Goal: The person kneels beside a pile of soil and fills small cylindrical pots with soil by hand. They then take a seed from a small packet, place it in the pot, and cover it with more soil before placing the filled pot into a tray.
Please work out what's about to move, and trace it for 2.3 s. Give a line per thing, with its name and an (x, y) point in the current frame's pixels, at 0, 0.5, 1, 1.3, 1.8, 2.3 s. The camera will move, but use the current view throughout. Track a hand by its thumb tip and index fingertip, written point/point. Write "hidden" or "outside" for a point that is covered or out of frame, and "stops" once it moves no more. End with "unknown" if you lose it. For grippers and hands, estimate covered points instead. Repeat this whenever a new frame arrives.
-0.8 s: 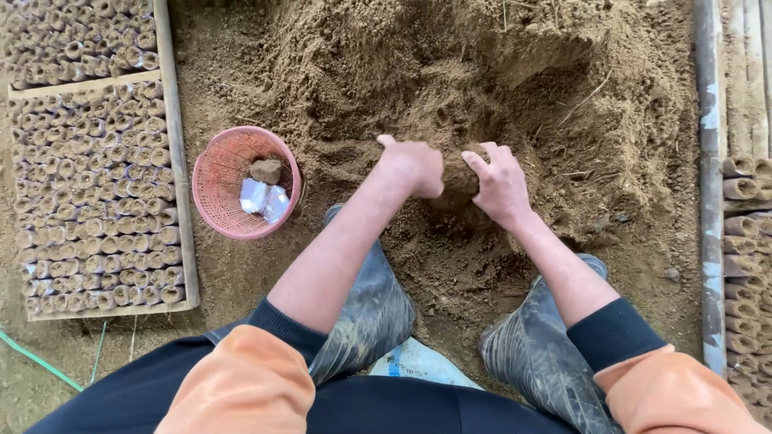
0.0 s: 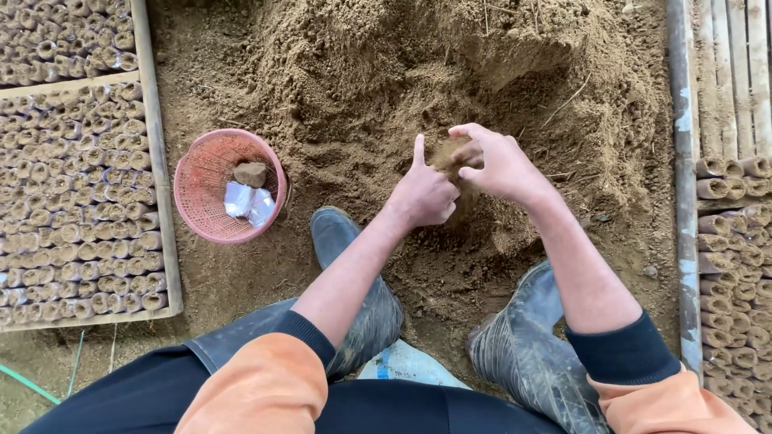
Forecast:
right hand: (461, 174)/(449, 132) (472, 186)/(464, 127) (471, 192)/(463, 163) (472, 202)/(438, 155) (464, 216)/(461, 148) (468, 199)/(455, 153)

